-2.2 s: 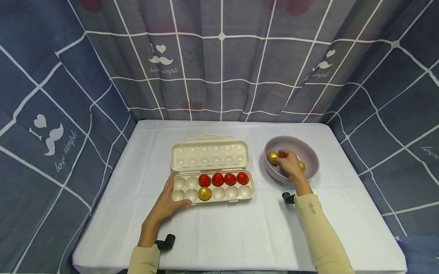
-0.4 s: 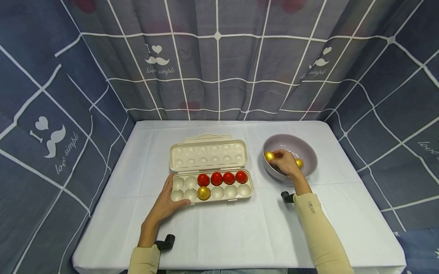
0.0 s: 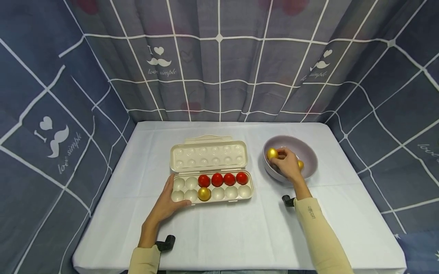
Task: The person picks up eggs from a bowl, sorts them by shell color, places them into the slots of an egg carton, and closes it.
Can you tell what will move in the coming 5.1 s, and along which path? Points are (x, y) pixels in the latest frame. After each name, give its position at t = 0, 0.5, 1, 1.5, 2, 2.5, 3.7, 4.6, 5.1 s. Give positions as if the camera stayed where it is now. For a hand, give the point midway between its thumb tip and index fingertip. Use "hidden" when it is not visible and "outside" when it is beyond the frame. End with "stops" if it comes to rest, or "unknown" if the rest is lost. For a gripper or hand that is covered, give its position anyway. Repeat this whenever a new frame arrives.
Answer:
gold egg: (272, 154) (276, 150) (273, 153) (261, 155) (255, 161) (249, 165) (225, 185) (218, 192) (218, 193)
right hand: (273, 156) (277, 153) (273, 155) (261, 158) (255, 163) (248, 167) (222, 188) (217, 194) (217, 195)

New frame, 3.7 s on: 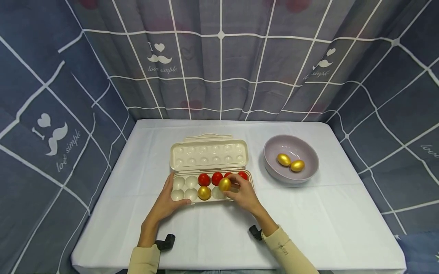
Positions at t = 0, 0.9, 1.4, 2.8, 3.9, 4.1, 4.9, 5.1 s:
gold egg: (225, 185) (219, 191) stops
right hand: (223, 188) (217, 193) (217, 195) (253, 161) (275, 159) (278, 159) (282, 154) (283, 154)

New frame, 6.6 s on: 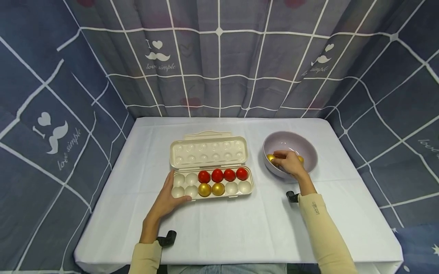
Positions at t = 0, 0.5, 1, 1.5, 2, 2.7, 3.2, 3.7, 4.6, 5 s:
gold egg: (273, 159) (273, 160) (273, 159) (274, 156) (275, 154) (275, 155) (275, 154) (275, 155) (250, 167) (240, 176)
right hand: (272, 157) (271, 160) (272, 159) (273, 156) (275, 155) (276, 155) (278, 154) (277, 155) (250, 168) (239, 176)

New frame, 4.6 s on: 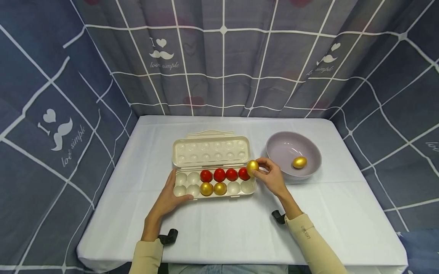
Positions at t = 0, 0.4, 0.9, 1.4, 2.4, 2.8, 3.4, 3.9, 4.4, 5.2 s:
gold egg: (252, 167) (242, 176) (234, 186) stops
right hand: (253, 168) (242, 176) (232, 188) (231, 188) (233, 184) (240, 179) (265, 165) (283, 162) (295, 162) (303, 161)

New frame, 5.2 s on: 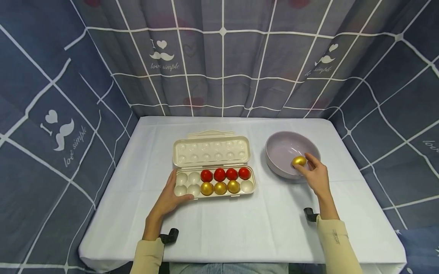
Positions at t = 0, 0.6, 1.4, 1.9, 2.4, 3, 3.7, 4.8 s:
gold egg: (298, 162) (298, 162) (294, 163) (286, 161) (283, 162) (284, 159) (290, 152) (283, 150)
right hand: (302, 160) (301, 156) (296, 156) (288, 160) (285, 162) (286, 159) (291, 154) (284, 153)

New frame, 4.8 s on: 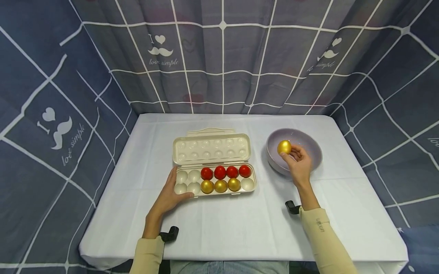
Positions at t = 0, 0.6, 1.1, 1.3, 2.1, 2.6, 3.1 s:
gold egg: (284, 148) (266, 158) (259, 165) (257, 168) (249, 181) stops
right hand: (285, 151) (267, 161) (259, 165) (255, 170) (248, 182) (245, 184) (248, 177)

